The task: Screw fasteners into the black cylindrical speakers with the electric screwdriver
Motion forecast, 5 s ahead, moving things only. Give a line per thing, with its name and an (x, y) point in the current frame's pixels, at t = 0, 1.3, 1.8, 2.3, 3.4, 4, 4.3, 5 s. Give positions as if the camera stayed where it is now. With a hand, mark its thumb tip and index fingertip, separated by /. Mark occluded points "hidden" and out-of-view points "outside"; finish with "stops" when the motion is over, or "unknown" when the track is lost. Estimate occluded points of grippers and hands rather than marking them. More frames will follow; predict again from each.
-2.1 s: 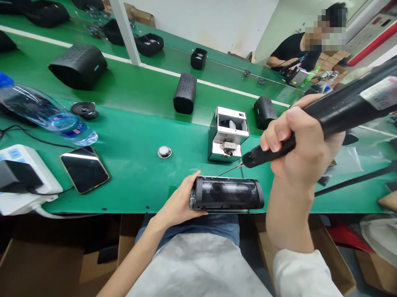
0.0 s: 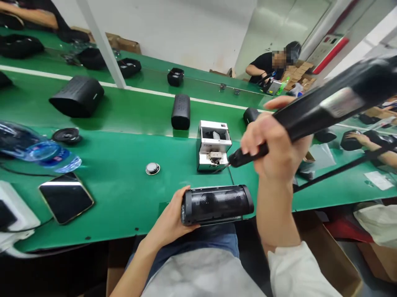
black electric screwdriver: (307, 116) (300, 132) (272, 150) (275, 153) (260, 110) (338, 139) (322, 142) (290, 160)
black cylindrical speaker: (218, 205) (215, 206) (212, 207) (209, 207) (216, 205) (215, 205) (215, 205) (220, 205)
right hand: (255, 121)/(263, 114) (272, 132)/(281, 129) (247, 149)/(253, 153) (252, 153)/(255, 154) (232, 110)/(238, 116) (305, 134)/(314, 132) (287, 139)/(293, 139) (266, 158)/(277, 157)

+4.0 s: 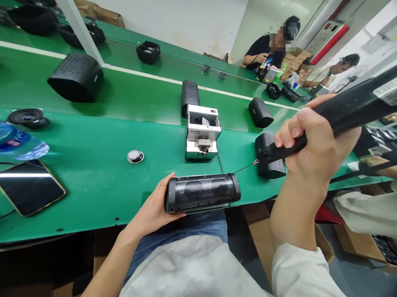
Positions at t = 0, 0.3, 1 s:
black electric screwdriver: (335, 116) (316, 121) (280, 145)
right hand: (298, 112)/(309, 109) (277, 119)/(285, 120) (255, 142)/(266, 142)

